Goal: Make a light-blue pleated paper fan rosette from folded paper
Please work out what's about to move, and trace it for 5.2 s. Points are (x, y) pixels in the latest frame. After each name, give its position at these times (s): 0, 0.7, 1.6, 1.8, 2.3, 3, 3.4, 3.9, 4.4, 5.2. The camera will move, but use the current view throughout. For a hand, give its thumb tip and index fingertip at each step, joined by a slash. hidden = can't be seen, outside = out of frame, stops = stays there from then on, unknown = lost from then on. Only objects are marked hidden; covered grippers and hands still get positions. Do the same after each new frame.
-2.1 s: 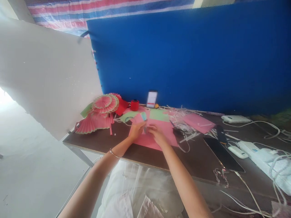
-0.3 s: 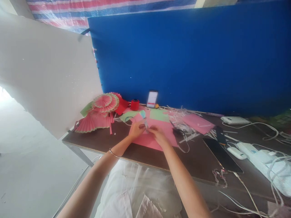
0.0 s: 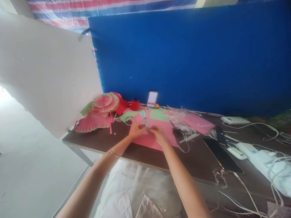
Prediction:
thin white tape roll: (129, 121) (129, 121) (129, 121) (130, 121) (140, 120) (145, 124) (144, 124) (142, 122) (143, 122) (132, 120)
left hand: (146, 128)/(147, 118) (145, 123)/(145, 118) (142, 121)/(143, 121) (135, 124)/(137, 122) (142, 123)/(143, 123) (147, 128)/(151, 125) (147, 128)/(151, 126) (144, 128)/(148, 125) (146, 126)/(148, 128) (137, 123)/(139, 120)
right hand: (148, 129)/(151, 130) (147, 128)/(150, 129) (149, 127)/(149, 128) (154, 127)/(155, 128) (153, 126)/(152, 122) (150, 127)/(147, 124) (150, 126)/(149, 128) (148, 128)/(146, 127) (149, 127)/(146, 128) (157, 129)/(162, 119)

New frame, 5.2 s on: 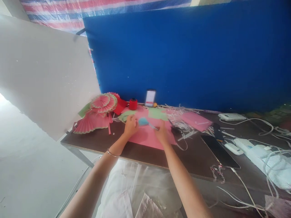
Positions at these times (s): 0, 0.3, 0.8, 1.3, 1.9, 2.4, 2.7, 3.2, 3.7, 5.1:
light-blue pleated paper: (147, 124) (149, 116) (140, 119) stops
left hand: (136, 122)/(137, 119) (144, 128)/(148, 124) (143, 126)/(143, 119) (144, 126)/(143, 118) (143, 126)/(143, 118) (144, 126)/(144, 118) (144, 126)/(144, 118) (144, 125)/(144, 118) stops
right hand: (155, 128)/(160, 118) (153, 124)/(157, 119) (149, 125)/(149, 124) (146, 127)/(145, 126) (146, 128)/(147, 121) (147, 127)/(149, 121) (146, 127)/(149, 123) (146, 127)/(149, 123) (146, 128)/(147, 126) (145, 128)/(145, 125)

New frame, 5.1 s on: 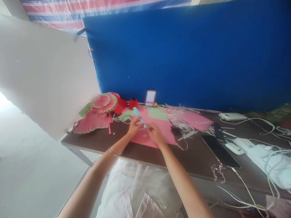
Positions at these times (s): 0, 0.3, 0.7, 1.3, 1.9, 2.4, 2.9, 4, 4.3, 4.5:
left hand: (144, 124)/(142, 118) (145, 124)/(145, 122) (146, 125)/(146, 123) (145, 124)/(146, 122) (146, 125)/(146, 123) (144, 124)/(143, 120) (144, 124)/(141, 121) (145, 124)/(147, 127) stops

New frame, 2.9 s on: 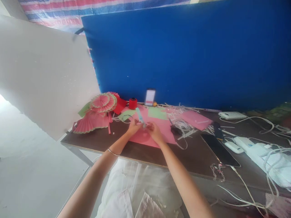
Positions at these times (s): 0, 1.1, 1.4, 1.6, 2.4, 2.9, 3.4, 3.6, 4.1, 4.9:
left hand: (144, 123)/(141, 120) (145, 124)/(146, 127) stops
right hand: (145, 127)/(146, 124) (146, 127)/(145, 126) (146, 126)/(146, 127) (146, 127)/(147, 127) (147, 127)/(147, 127) (146, 126)/(147, 127) (156, 122)/(158, 118) (148, 125)/(149, 120) (145, 127)/(145, 125) (148, 125)/(148, 126)

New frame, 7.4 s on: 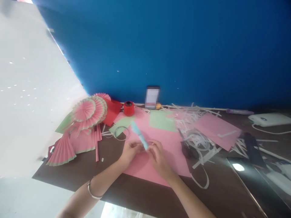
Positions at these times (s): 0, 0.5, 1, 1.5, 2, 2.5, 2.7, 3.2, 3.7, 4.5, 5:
light-blue pleated paper: (140, 136) (143, 138) (151, 151) (148, 152) (144, 143) (145, 141) (146, 141) (147, 142) (147, 141) (143, 144) (141, 143)
left hand: (144, 144)/(145, 143) (145, 147)/(146, 146) (147, 149)/(148, 148) (143, 146)/(143, 144) (141, 142)/(137, 141) (139, 142)/(138, 140) (140, 143)/(140, 142) (140, 144)/(141, 143) (140, 144)/(140, 142) (137, 140)/(137, 140) (137, 141)/(137, 139)
right hand: (149, 150)/(147, 151) (163, 142)/(161, 134) (155, 153)/(149, 150) (150, 155)/(144, 149) (149, 156)/(152, 148) (154, 152)/(154, 148) (155, 151)/(154, 149) (157, 150)/(157, 149) (156, 151)/(156, 148) (156, 152)/(153, 151) (149, 154)/(146, 152)

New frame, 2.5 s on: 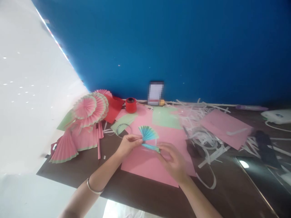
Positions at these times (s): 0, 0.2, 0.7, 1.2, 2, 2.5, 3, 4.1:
right hand: (158, 151)/(158, 147) (158, 150)/(158, 148) (161, 149)/(161, 148) (160, 150)/(161, 147) (160, 151)/(157, 150) (152, 153)/(149, 151) (154, 150)/(150, 148) (158, 149)/(155, 148)

